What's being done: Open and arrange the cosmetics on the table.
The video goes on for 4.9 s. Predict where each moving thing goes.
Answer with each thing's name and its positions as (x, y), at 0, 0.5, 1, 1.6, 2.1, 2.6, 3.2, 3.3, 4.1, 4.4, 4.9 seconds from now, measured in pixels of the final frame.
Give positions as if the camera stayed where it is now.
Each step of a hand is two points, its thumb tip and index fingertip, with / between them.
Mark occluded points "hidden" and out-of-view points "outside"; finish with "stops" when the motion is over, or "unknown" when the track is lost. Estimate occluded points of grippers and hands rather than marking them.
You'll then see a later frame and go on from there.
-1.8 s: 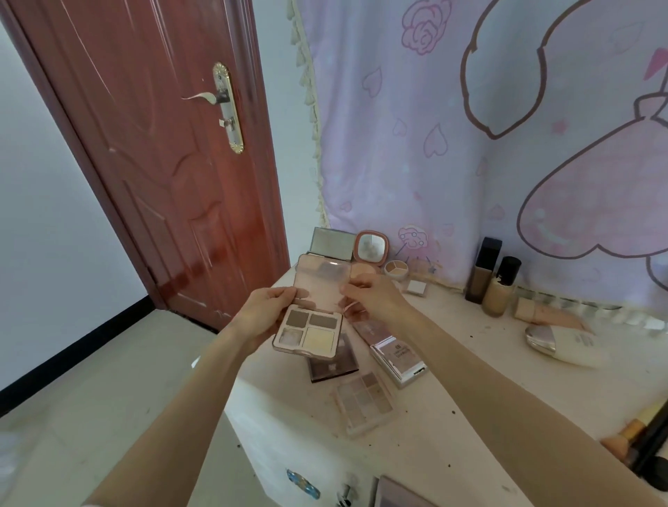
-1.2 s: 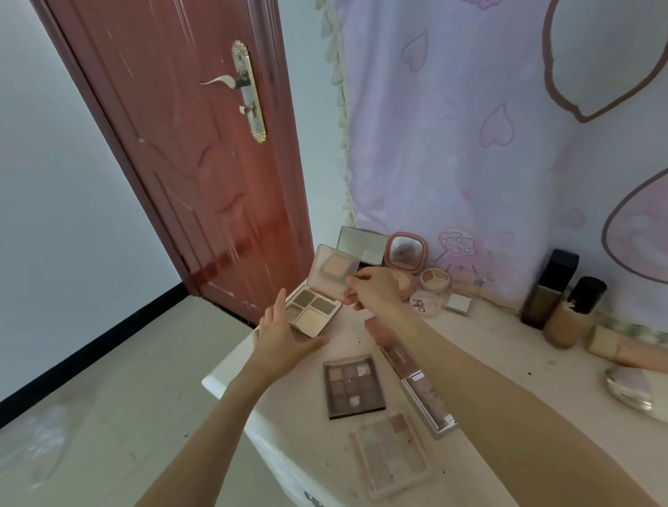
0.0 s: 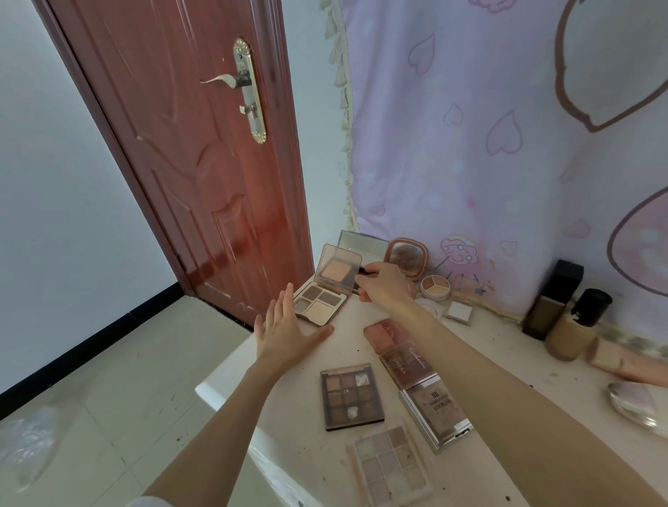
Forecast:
rose-gold four-pan contour palette: (326, 290) (341, 341) stops
silver mirrored powder compact: (436, 412) (436, 412) (458, 398) (474, 409) (482, 396) (460, 399) (474, 400) (475, 396) (406, 381) (360, 334) (342, 313)
left hand: (331, 321)/(287, 280) (380, 364)/(387, 333) (421, 388)/(438, 362) (496, 460)/(475, 348) (423, 387)/(453, 357) (460, 400)/(459, 343) (429, 401)/(472, 359) (447, 382)/(464, 363) (404, 371)/(419, 371) (339, 311)/(346, 320) (316, 268)/(330, 268)
right hand: (358, 279)/(356, 273) (410, 376)/(431, 350) (442, 396)/(464, 356) (489, 378)/(441, 379) (458, 414)/(487, 344) (443, 434)/(472, 347) (455, 416)/(468, 349) (446, 432)/(472, 352) (389, 414)/(409, 332) (354, 371)/(379, 306) (366, 337)/(363, 313)

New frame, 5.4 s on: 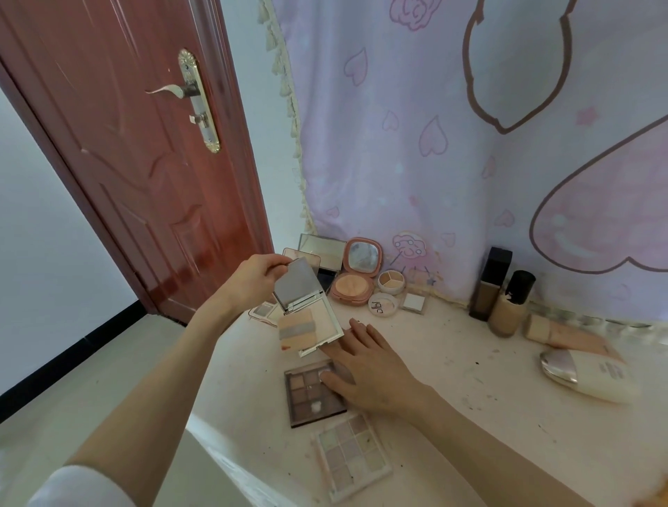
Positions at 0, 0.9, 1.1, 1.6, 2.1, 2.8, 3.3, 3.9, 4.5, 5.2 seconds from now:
silver mirrored powder compact: (305, 309) (321, 314) (324, 315) (323, 310) (327, 309) (328, 306) stops
small four-colour reddish eyeshadow palette: (406, 394) (406, 394) (406, 394) (406, 394) (406, 394) (406, 394) (406, 394) (429, 414) (453, 410) (388, 358)
left hand: (282, 265)/(295, 267) (322, 268)/(334, 268) (330, 269)/(341, 269) (290, 285)/(306, 271) (302, 324)/(310, 309) (311, 331)/(317, 305) (307, 340)/(323, 312) (373, 380)/(384, 352) (421, 379)/(409, 333) (382, 352)/(373, 322)
right hand: (321, 371)/(315, 332) (342, 340)/(352, 314) (334, 346)/(345, 316) (331, 342)/(345, 308) (331, 341)/(345, 308) (332, 337)/(345, 310) (375, 306)/(366, 301) (406, 394)/(410, 360) (421, 390)/(422, 348) (392, 343)/(384, 328)

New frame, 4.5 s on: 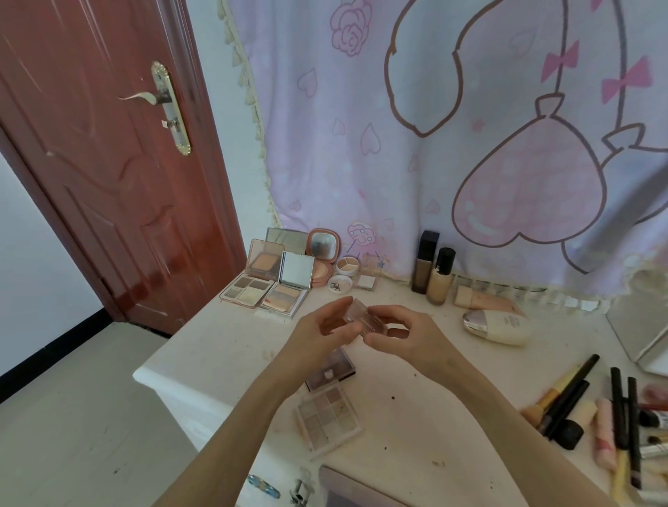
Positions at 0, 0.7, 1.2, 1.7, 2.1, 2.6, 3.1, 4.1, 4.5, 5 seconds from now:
small four-colour reddish eyeshadow palette: (364, 319) (332, 305) (328, 288) (325, 294) stops
dark nine-pan eyeshadow palette: (331, 369) (331, 369) (331, 369) (331, 369) (331, 369) (331, 369) (327, 363) (305, 347) stops
left hand: (360, 327)/(354, 295) (332, 311)/(327, 292) (309, 303)/(319, 297) (307, 310)/(313, 309) (306, 310)/(309, 308) (302, 308)/(310, 308) (314, 351)/(326, 334) (304, 367)/(298, 322) (308, 365)/(317, 332) (297, 361)/(308, 339)
right hand: (361, 335)/(363, 306) (340, 305)/(335, 295) (352, 258)/(342, 268) (347, 268)/(338, 276) (342, 269)/(335, 274) (350, 273)/(348, 266) (345, 331)/(339, 329) (349, 337)/(343, 339) (331, 344)/(316, 327) (317, 348)/(310, 329)

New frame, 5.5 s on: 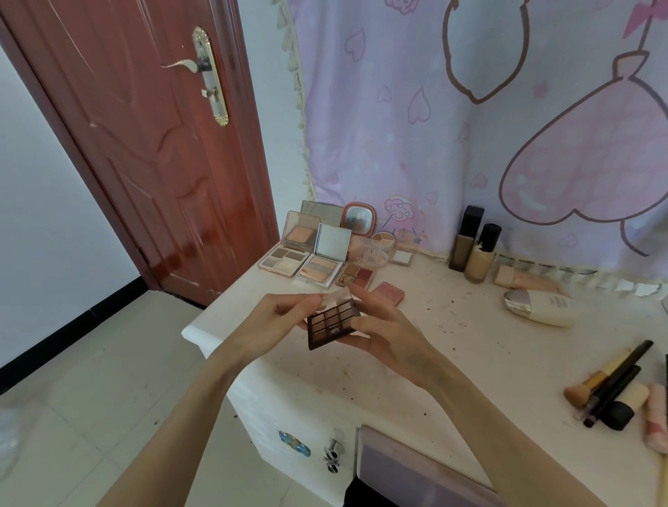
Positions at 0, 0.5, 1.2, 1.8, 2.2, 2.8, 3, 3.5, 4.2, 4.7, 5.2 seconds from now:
dark nine-pan eyeshadow palette: (333, 321) (294, 292) (262, 289) (256, 284) stops
white nine-pan palette with clear lid: (385, 345) (385, 345) (385, 345) (385, 345) (385, 345) (385, 345) (396, 348) (414, 334) (401, 328) (394, 339) (339, 324)
left hand: (318, 295)/(336, 296) (298, 300)/(269, 278) (274, 299)/(227, 274) (259, 301)/(222, 271) (263, 297)/(227, 271) (348, 335)/(343, 303) (398, 370)/(385, 317) (393, 357)/(387, 306) (409, 362)/(396, 291) (393, 374)/(393, 292) (332, 289)/(343, 275)
right hand: (343, 320)/(336, 286) (307, 270)/(299, 271) (277, 269)/(274, 271) (285, 259)/(286, 268) (289, 254)/(287, 261) (382, 296)/(372, 297) (409, 322)/(405, 315) (421, 309)/(399, 323) (402, 308)/(374, 320) (385, 323)/(370, 333) (356, 314)/(342, 307)

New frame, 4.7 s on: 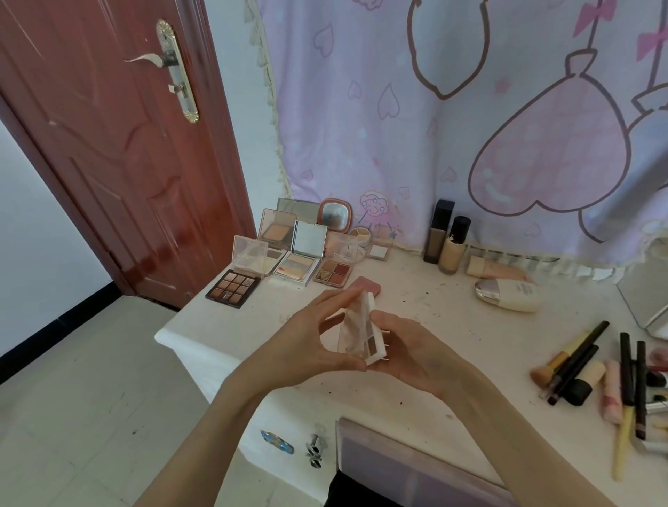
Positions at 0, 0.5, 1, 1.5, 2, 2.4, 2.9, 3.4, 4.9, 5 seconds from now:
white nine-pan palette with clear lid: (362, 329) (314, 320) (282, 305) (269, 301) stops
pink blush compact: (365, 286) (365, 286) (365, 286) (365, 286) (365, 286) (365, 286) (361, 292) (357, 297) (343, 316) (343, 318)
left hand: (368, 365)/(366, 285) (306, 285)/(318, 270) (281, 286)/(246, 253) (278, 320)/(231, 293) (274, 314)/(231, 295) (272, 312)/(230, 297) (277, 318)/(252, 299) (314, 324)/(316, 312) (351, 331)/(343, 291) (349, 334)/(348, 294)
right hand: (359, 316)/(345, 327) (331, 309)/(318, 303) (296, 273)/(286, 274) (292, 275)/(282, 278) (299, 275)/(296, 276) (299, 277)/(299, 274) (335, 278)/(328, 276) (349, 301)/(359, 282) (356, 311)/(346, 301) (356, 311)/(344, 298)

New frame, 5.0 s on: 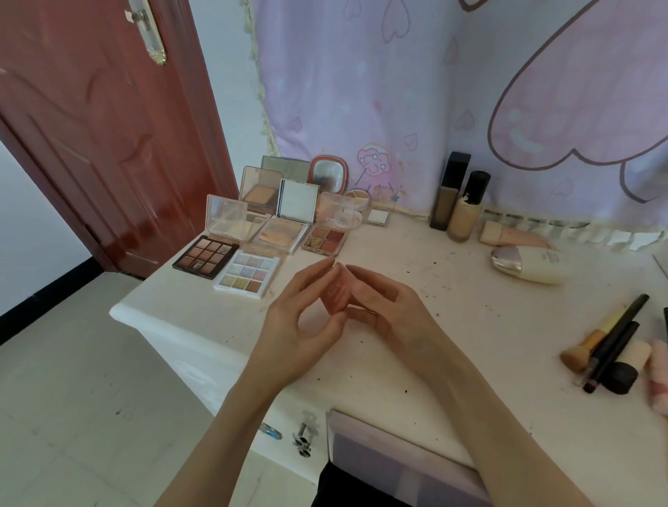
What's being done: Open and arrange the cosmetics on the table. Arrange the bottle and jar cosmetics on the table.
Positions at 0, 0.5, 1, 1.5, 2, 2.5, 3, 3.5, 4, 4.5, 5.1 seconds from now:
pink blush compact: (336, 290) (337, 295) (332, 298) (318, 284) (303, 275) (299, 266) stops
beige foundation bottle with black cap: (468, 207) (468, 207) (468, 207) (468, 207) (468, 207) (468, 207) (468, 207) (468, 207) (468, 207) (466, 210) (502, 196)
left hand: (343, 309)/(342, 261) (323, 289)/(338, 269) (316, 257)/(329, 251) (333, 300)/(286, 260) (312, 294)/(277, 267) (304, 287)/(278, 265) (309, 280)/(285, 255) (310, 281)/(284, 255) (375, 284)/(378, 252) (414, 251)/(416, 232) (416, 218)/(419, 212)
right hand: (351, 280)/(338, 267) (345, 299)/(338, 274) (348, 280)/(340, 280) (340, 265)/(336, 265) (329, 248)/(320, 247) (323, 240)/(318, 250) (332, 241)/(327, 250) (335, 245)/(326, 240) (410, 247)/(407, 240) (456, 218)/(476, 220) (480, 208)/(495, 210)

